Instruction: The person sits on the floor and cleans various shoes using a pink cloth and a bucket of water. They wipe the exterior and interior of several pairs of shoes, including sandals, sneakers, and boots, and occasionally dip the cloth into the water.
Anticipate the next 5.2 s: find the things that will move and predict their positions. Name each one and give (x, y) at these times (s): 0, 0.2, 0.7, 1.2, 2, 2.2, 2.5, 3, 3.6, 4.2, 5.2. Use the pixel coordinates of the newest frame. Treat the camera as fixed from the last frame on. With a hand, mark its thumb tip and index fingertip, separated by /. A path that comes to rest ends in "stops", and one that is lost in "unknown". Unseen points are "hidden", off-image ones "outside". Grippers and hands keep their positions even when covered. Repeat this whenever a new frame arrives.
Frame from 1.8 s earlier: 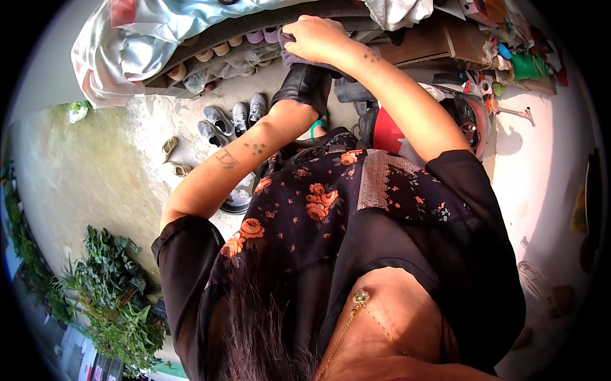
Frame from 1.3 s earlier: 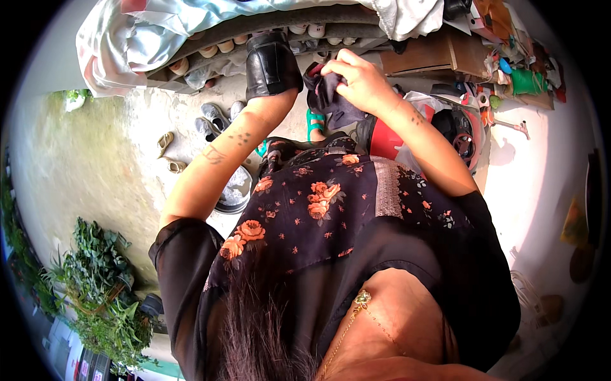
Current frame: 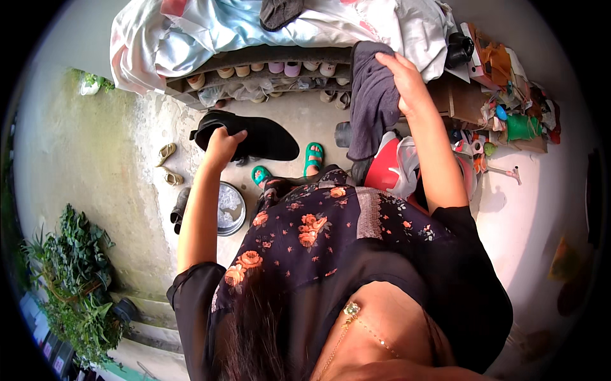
black leather ankle boot: (250, 136) (260, 110) (269, 117) (257, 114) (194, 137) (191, 149) (197, 160) (186, 165) (179, 171) (182, 169) (196, 151)
dark purple cloth: (372, 95) (388, 49) (281, 87) (257, 75) (251, 135) (244, 144) (223, 139) (218, 172) (213, 171) (217, 166) (198, 133)
left hand: (245, 130)/(242, 132) (230, 111)/(244, 109) (266, 123)/(272, 114) (233, 117)/(250, 106) (163, 164)/(174, 134) (188, 166)/(190, 150) (197, 168)/(196, 160) (189, 172)/(189, 165) (187, 176)/(186, 168) (186, 176)/(185, 167) (206, 165)/(205, 153)
right hand: (383, 56)/(371, 54) (417, 18)/(391, 14) (280, 71)/(282, 54) (257, 78)/(265, 51) (247, 124)/(236, 124) (242, 142)/(235, 134) (222, 138)/(221, 120) (226, 168)/(222, 161) (212, 172)/(211, 164) (202, 161)/(205, 152) (188, 121)/(192, 113)

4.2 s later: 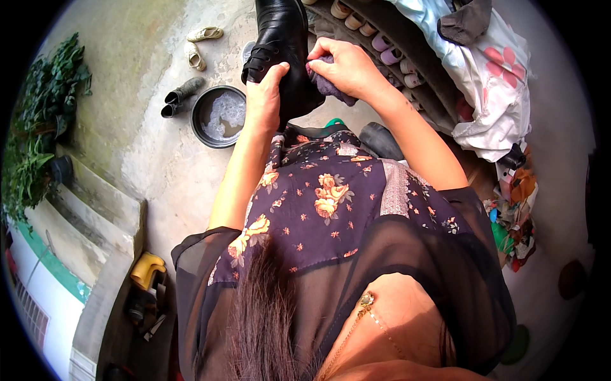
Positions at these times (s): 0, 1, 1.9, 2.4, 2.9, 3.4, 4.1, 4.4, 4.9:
black leather ankle boot: (284, 55) (313, 52) (318, 58) (339, 89) (289, 73) (295, 97) (301, 121) (283, 127) (223, 150)
dark purple cloth: (329, 83) (352, 43) (371, 12) (332, 52) (487, 64) (485, 66) (482, 68) (482, 68) hidden
left hand: (285, 64)/(286, 56) (314, 73)/(316, 61) (317, 94)/(316, 84) (316, 122)/(334, 98) (276, 91)/(282, 78) (266, 118)/(287, 98) (280, 131)/(291, 116) (273, 137)/(275, 130) (210, 162)/(213, 176)
right hand: (312, 65)/(316, 60) (339, 23)/(346, 22) outside (314, 46)/(311, 40) (486, 44)/(485, 40) (472, 42)/(481, 38) (448, 39)/(450, 31) (297, 120)/(298, 121) (230, 154)/(230, 132)

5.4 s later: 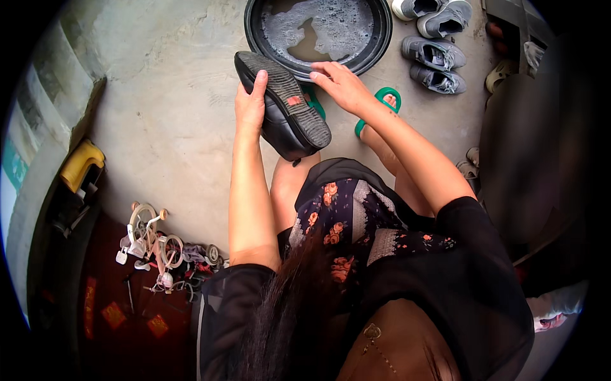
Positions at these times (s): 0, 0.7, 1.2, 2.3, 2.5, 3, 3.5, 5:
black leather ankle boot: (284, 107) (318, 115) (313, 114) (297, 110) (312, 104) (295, 83) (278, 51) (298, 197)
left hand: (262, 70)/(264, 72) (288, 59)/(294, 66) (281, 58)/(292, 67) (276, 51)/(291, 66) (285, 47)/(298, 63) (259, 42)/(274, 51) (260, 37)/(267, 45) (266, 105)/(256, 98)
right hand: (313, 77)/(315, 66) (299, 62)/(306, 46) (287, 48)/(300, 36) (284, 75)/(303, 52) (290, 40)/(305, 39) (318, 12)/(330, 5) (287, 51)/(297, 48) (480, 191)/(489, 171)

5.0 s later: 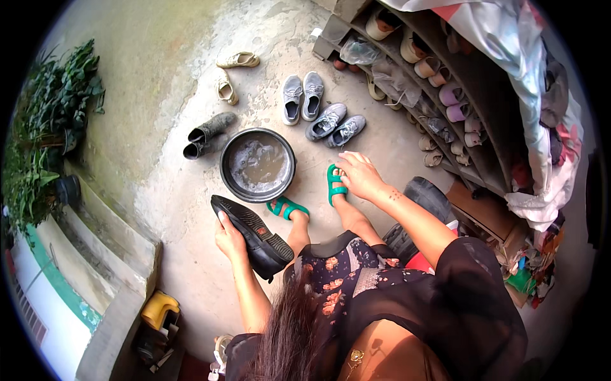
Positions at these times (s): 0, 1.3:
black leather ankle boot: (254, 238) (479, 286)
gray-brown cloth: (554, 95) (554, 250)
left hand: (221, 213)/(225, 214) (588, 174)/(562, 143)

